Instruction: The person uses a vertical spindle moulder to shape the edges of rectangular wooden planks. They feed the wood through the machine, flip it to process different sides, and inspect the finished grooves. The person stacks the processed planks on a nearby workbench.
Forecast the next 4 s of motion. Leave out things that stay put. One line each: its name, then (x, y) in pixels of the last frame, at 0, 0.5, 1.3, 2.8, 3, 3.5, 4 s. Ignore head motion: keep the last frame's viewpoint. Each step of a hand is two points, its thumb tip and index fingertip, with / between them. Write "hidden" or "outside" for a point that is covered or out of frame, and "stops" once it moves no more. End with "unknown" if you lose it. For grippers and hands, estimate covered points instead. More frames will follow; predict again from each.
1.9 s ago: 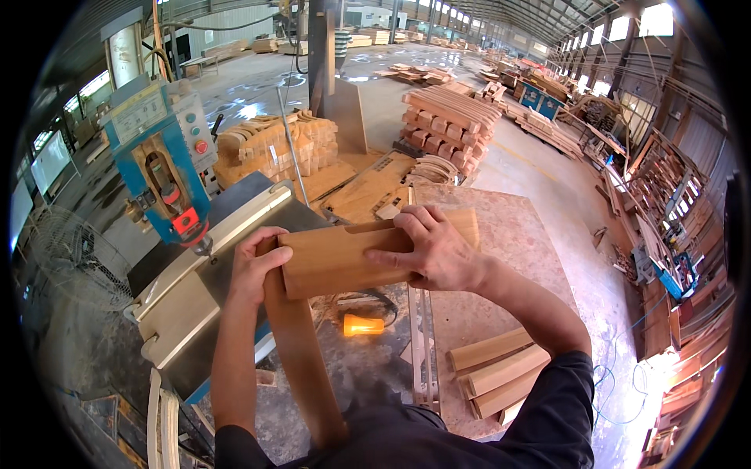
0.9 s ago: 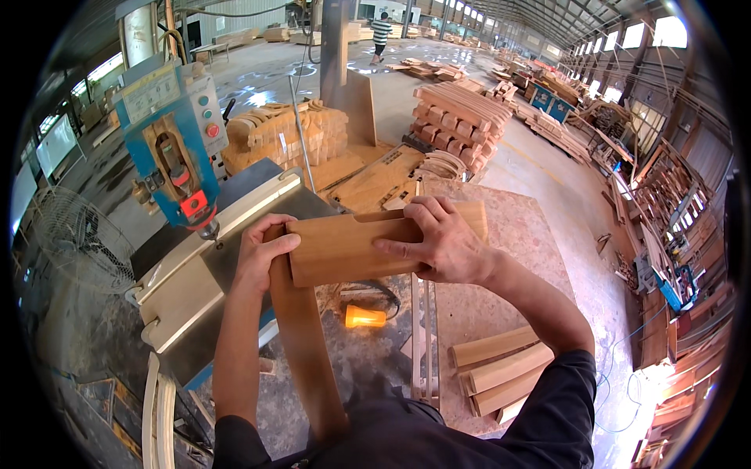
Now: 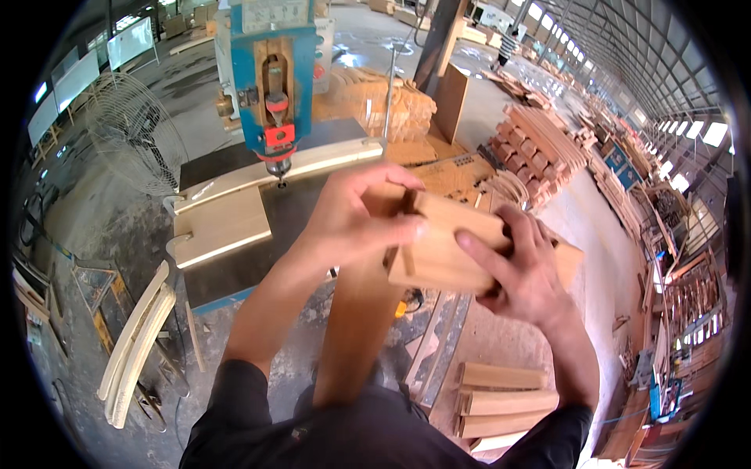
long notched wooden plank: (358, 311) (366, 300) (537, 300) (557, 300) (541, 300) (463, 265) (358, 250)
short grooved wooden piece: (479, 249) (506, 275) (584, 334) (581, 350) (572, 335) (525, 362) hidden
left hand: (422, 228)/(416, 192) (418, 281)/(423, 232) (551, 307)/(569, 281) (559, 312)/(578, 303) (542, 317)/(555, 303) (476, 232)/(463, 210) (384, 236)/(370, 209)
right hand: (487, 288)/(455, 238) (467, 299)/(481, 264) (559, 334)/(568, 317) (559, 343)/(577, 331) (562, 351)/(584, 335) (518, 365)/(532, 347) (514, 321)/(524, 320)

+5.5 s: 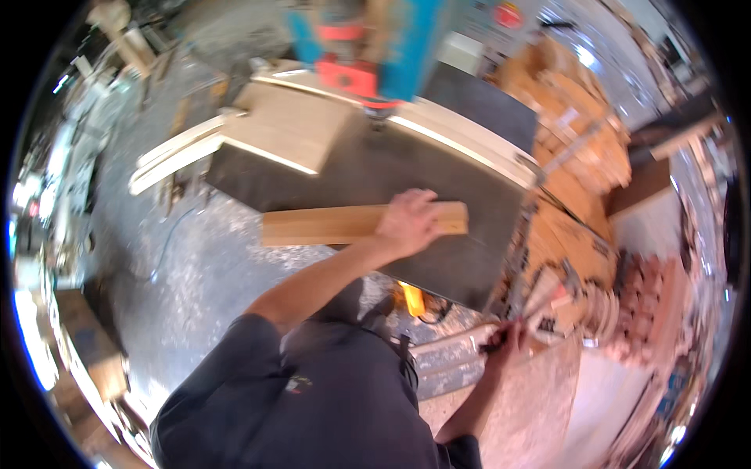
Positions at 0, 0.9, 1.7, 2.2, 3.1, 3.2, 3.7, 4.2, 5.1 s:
orange-handled claw hammer: (537, 313) (367, 242) (300, 188) (193, 129) (318, 184) (312, 179) (315, 180) (310, 175) (411, 419)
left hand: (435, 229)/(439, 206) (317, 125)/(328, 114) (322, 111)/(333, 102) (216, 138)/(228, 137) (274, 154)/(285, 115) (277, 173)/(297, 132) (277, 174)/(297, 135) (275, 172)/(296, 135) (295, 180)/(307, 156)
right hand: (515, 319)/(514, 321) (369, 269)/(366, 264) (295, 236)/(314, 221) (238, 214)/(247, 178) (334, 223)/(350, 212) (330, 219)/(346, 207) (333, 222)/(349, 210) (325, 218)/(342, 207) (401, 413)/(396, 414)

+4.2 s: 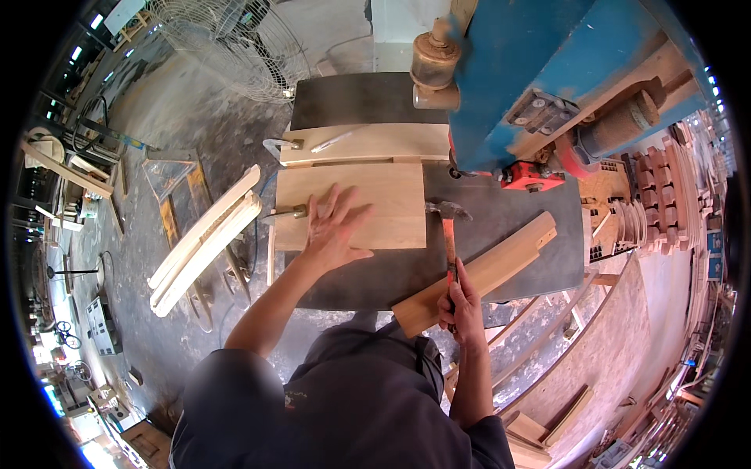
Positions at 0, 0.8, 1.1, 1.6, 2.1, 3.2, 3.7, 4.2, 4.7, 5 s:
long notched wooden plank: (481, 273) (481, 273) (488, 267) (498, 258) (503, 222) (492, 188) (492, 185) (492, 181) stops
orange-handled claw hammer: (449, 258) (552, 387) (564, 386) (569, 400) stops
left hand: (366, 256)/(371, 210) (402, 258)/(405, 230) (467, 282)/(468, 252) (497, 285)/(495, 259) (452, 246)/(452, 217) (431, 203)/(429, 186) (431, 199)/(429, 181) (430, 193)/(428, 175) stops
right hand: (456, 281)/(457, 261) (541, 388)/(537, 391) (559, 387)/(562, 390) (503, 321)/(514, 288) (548, 263)/(537, 241) (521, 201)/(522, 179) (520, 196)/(521, 175) (521, 191)/(521, 170) stops

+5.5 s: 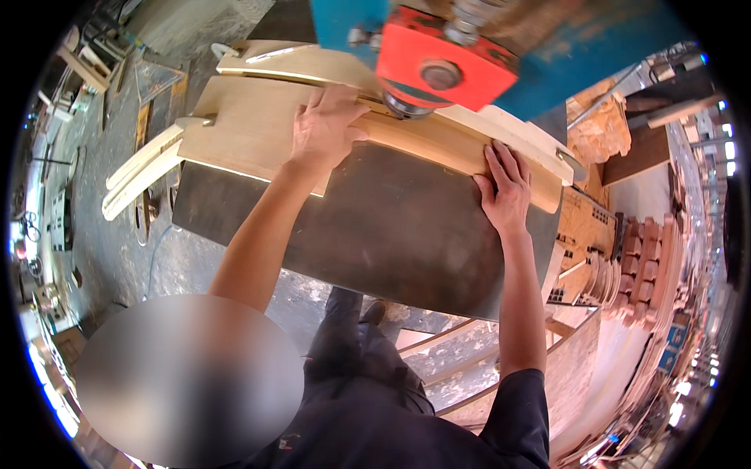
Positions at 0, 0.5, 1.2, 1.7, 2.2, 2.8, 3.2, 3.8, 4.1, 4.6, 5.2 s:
long notched wooden plank: (448, 145) (459, 146) (468, 152) (460, 191) (460, 322) outside outside outside outside outside outside
short grooved wooden piece: hidden hidden hidden hidden hidden outside (449, 468) outside outside outside outside
left hand: (360, 133)/(364, 110) (359, 132)/(363, 110) (362, 131)/(367, 109) (356, 169)/(360, 145) (353, 267)/(347, 226) (438, 418)/(461, 396) (480, 429)/(498, 404) (475, 458)/(507, 435) (475, 458)/(509, 436) (477, 465)/(516, 443) outside
right hand: (480, 174)/(489, 147) (478, 176)/(489, 148) (507, 187)/(536, 171) (502, 226)/(532, 205) (475, 334)/(504, 326) (427, 438)/(441, 445) (437, 458)/(459, 467) outside outside outside outside

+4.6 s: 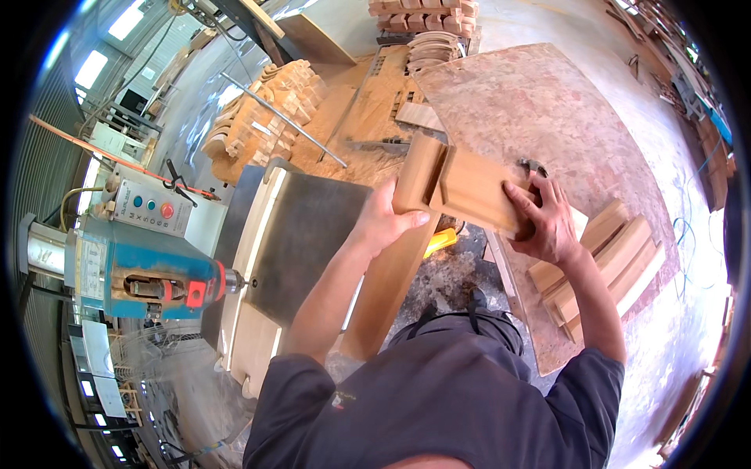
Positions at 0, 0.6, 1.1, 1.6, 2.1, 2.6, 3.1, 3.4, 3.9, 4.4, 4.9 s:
long notched wooden plank: (397, 246) (403, 282) (409, 293) (400, 293) (393, 296) (408, 262) (462, 152) (468, 140) (501, 135) stops
short grooved wooden piece: (502, 197) (510, 245) (511, 257) (506, 255) (498, 244) (501, 223) (591, 173) stops
left hand: (427, 219)/(418, 177) (448, 254)/(420, 182) (448, 258)/(447, 213) (448, 247)/(447, 207) (445, 221)/(450, 196) (447, 197)/(447, 168) (454, 95)/(444, 89) (450, 71)/(447, 74) (466, 166)/(442, 155) (492, 185)/(469, 173) (479, 188)/(459, 179)
right hand: (519, 237)/(506, 185) (528, 282)/(511, 243) (529, 285)/(509, 251) (532, 285)/(510, 244) (518, 280)/(500, 229) (516, 251)/(504, 204) (580, 186)/(593, 170) (592, 231)/(604, 221) (607, 356)/(598, 360) (627, 334)/(616, 340) (620, 333)/(609, 337)

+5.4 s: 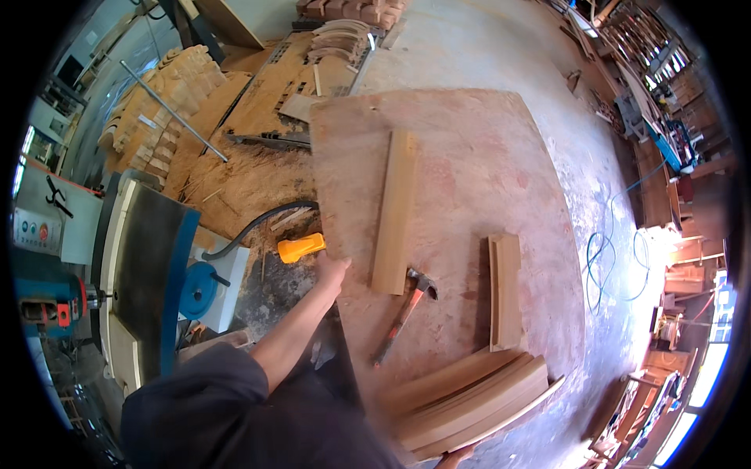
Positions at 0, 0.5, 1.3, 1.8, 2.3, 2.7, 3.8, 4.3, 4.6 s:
long wooden plank: (448, 382) (448, 382) (474, 333) (398, 355) (292, 205) (162, 242) (116, 271) (128, 291) (135, 277)
plywood-topped work table: (448, 258) (456, 253) (471, 252) (475, 242) stops
left hand: (350, 257)/(339, 249) (379, 191)/(372, 183) (404, 347)/(413, 322) (309, 373)/(329, 333) (273, 308)/(259, 267) (164, 245)/(165, 233) (139, 307)/(128, 310) (139, 345)/(131, 345) (135, 343)/(127, 343)
right hand: (477, 414)/(466, 410) (467, 420)/(455, 417) (471, 406)/(458, 402) (483, 429)/(484, 425) (280, 273)/(284, 256) (250, 258)/(227, 215) (157, 212)/(139, 196) (142, 271)/(126, 250) (217, 204)/(217, 191)

